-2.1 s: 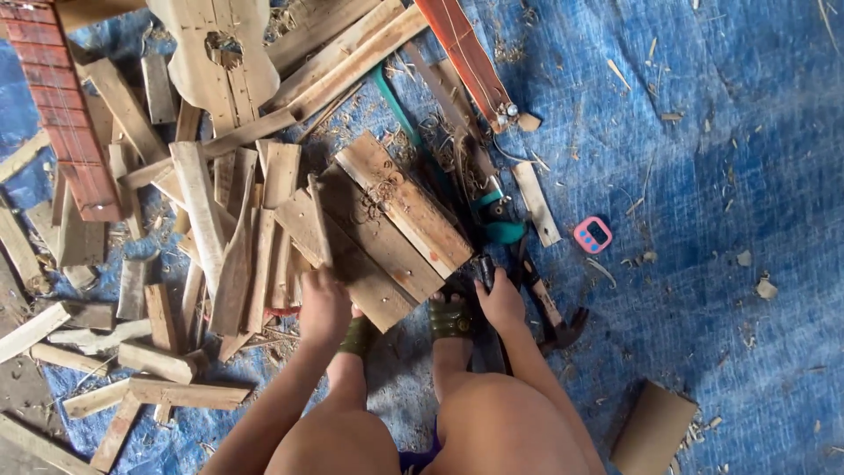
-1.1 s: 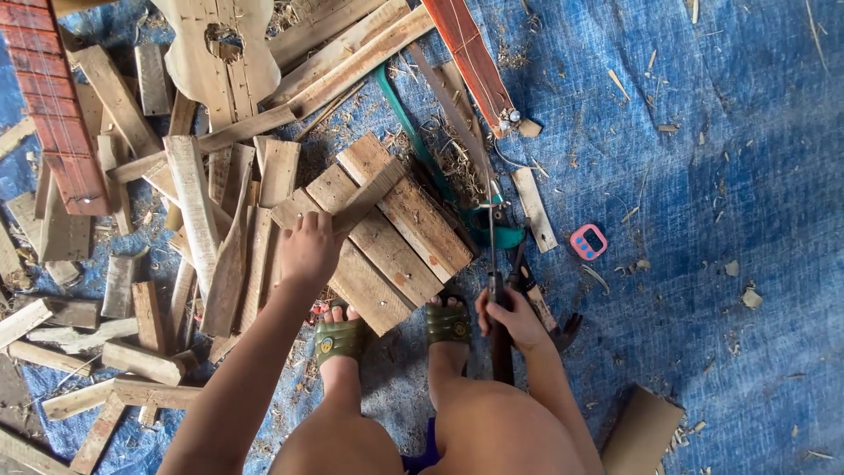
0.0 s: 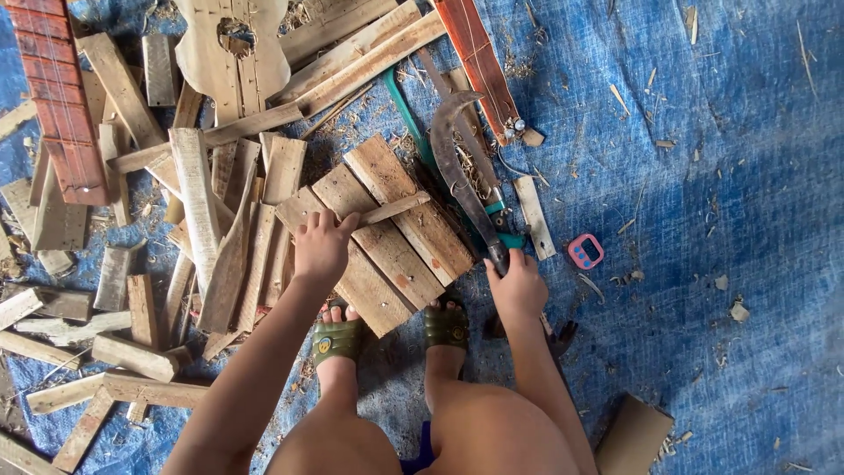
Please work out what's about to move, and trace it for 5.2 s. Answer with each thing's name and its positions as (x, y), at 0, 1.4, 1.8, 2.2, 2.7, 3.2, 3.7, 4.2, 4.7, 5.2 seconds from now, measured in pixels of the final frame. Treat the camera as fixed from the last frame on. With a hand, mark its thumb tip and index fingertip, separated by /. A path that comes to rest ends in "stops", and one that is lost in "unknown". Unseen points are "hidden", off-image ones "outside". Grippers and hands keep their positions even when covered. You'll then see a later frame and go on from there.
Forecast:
curved billhook with long dark handle: (492, 240) (465, 272) (465, 267) (456, 266) (453, 246) (438, 242) (432, 242) (434, 239) (442, 238) (455, 239)
left hand: (342, 236)/(354, 220) (312, 213)/(287, 187) (363, 237)/(368, 210) (353, 235)/(354, 217) (354, 221)/(348, 208) (358, 220)/(353, 213) (368, 218)/(354, 211) stops
right hand: (490, 262)/(512, 256) (463, 289)/(458, 293) (460, 284)/(460, 285) (451, 280)/(456, 284) (451, 255)/(452, 274) (433, 249)/(437, 273) (422, 265)/(437, 264) (438, 258)/(451, 251) (449, 260)/(466, 242) (451, 271)/(484, 247)

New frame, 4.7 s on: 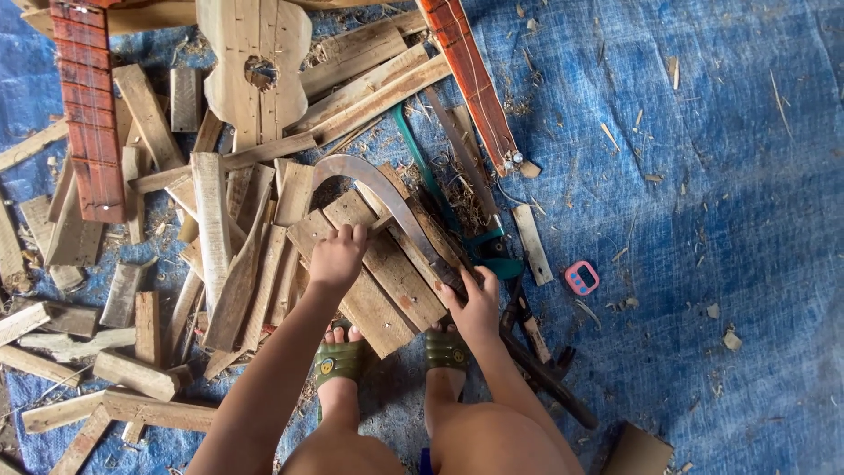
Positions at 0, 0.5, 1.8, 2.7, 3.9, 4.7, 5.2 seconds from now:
curved billhook with long dark handle: (439, 264) (451, 265) (446, 274) (440, 276) (469, 247) (482, 232) (440, 254)
right hand: (446, 285)/(462, 268) (447, 296)/(479, 274) (451, 288)/(457, 311) (448, 296)/(458, 318) (463, 279)/(477, 279) (481, 264)/(480, 276) (443, 281)/(456, 300)

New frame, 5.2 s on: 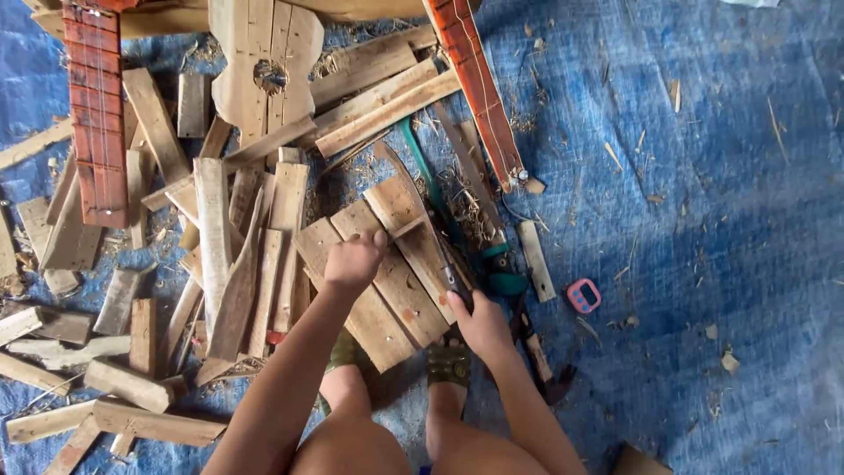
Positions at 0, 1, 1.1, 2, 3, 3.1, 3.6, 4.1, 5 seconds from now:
curved billhook with long dark handle: (448, 268) (477, 260) (451, 274) (449, 268) (449, 271) (448, 270) (459, 271) (462, 267) (454, 268)
right hand: (452, 295)/(464, 314) (478, 285)/(485, 291) (447, 295)/(467, 310) (452, 289)/(463, 307) (454, 286)/(450, 312) (456, 282)/(444, 317) (454, 296)/(477, 305) (464, 291)/(471, 309) (454, 295)/(454, 315)

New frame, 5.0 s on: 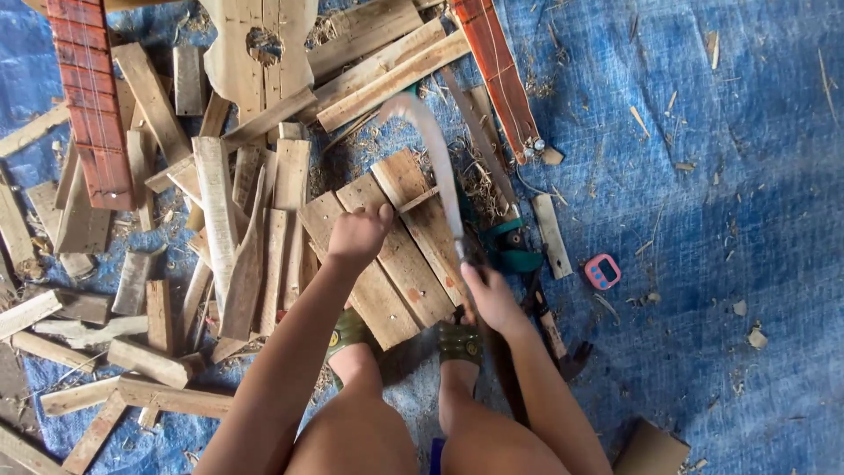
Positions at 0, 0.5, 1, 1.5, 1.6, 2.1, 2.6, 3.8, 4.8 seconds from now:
curved billhook with long dark handle: (460, 241) (462, 253) (473, 233) (461, 246) (458, 246) (513, 233) (458, 255) stops
right hand: (461, 269)/(460, 289) (467, 268)/(476, 291) (473, 264)/(478, 286) (466, 265)/(466, 290) (466, 261)/(456, 295) (508, 265)/(518, 257) (464, 269)/(451, 303) stops

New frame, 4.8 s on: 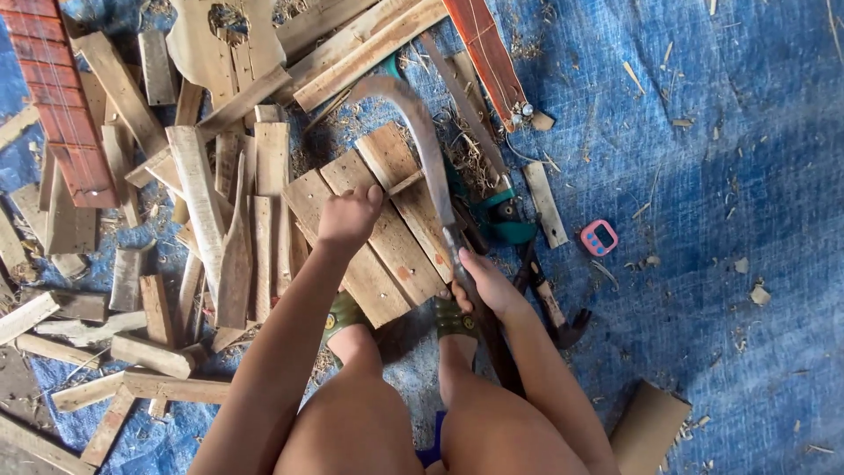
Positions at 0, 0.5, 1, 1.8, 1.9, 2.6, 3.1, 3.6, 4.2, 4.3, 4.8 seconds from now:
curved billhook with long dark handle: (451, 230) (455, 230) (447, 227) (448, 240) (449, 236) (449, 237) (475, 218) (450, 237) (457, 245) (456, 242) (458, 231)
right hand: (461, 251)/(450, 281) (457, 249)/(468, 271) (454, 246)/(451, 276) (457, 256)/(446, 289) (458, 255)/(447, 287) (451, 259)/(462, 280) (463, 250)/(484, 243) (457, 253)/(455, 291) (462, 268)/(462, 291) (460, 265)/(461, 289) (461, 258)/(475, 272)

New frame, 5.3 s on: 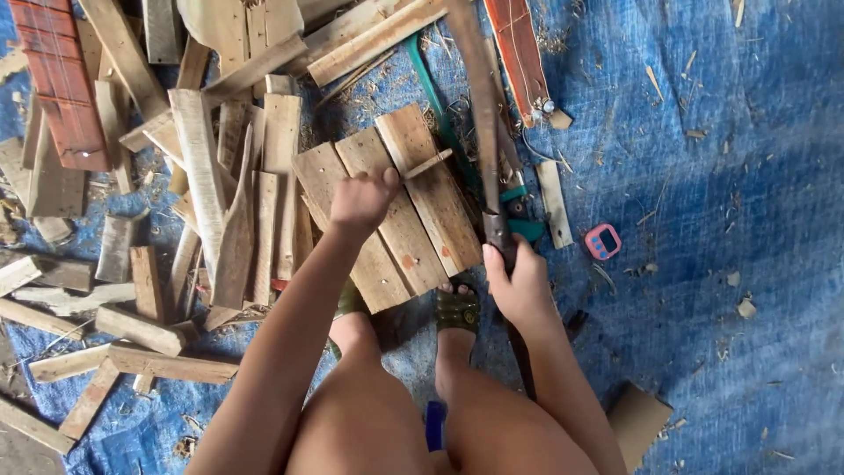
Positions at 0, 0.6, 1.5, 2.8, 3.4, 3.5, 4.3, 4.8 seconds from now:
curved billhook with long dark handle: (493, 215) (471, 215) (489, 197) (486, 225) (483, 225) (488, 221) (466, 230) (467, 228)
right hand: (489, 246)/(497, 248) (475, 242)/(485, 259) (490, 229)/(497, 234) (487, 255)/(498, 266) (483, 256)/(490, 262) (484, 253)/(497, 254) (468, 252)/(474, 269) (469, 249)/(470, 272)

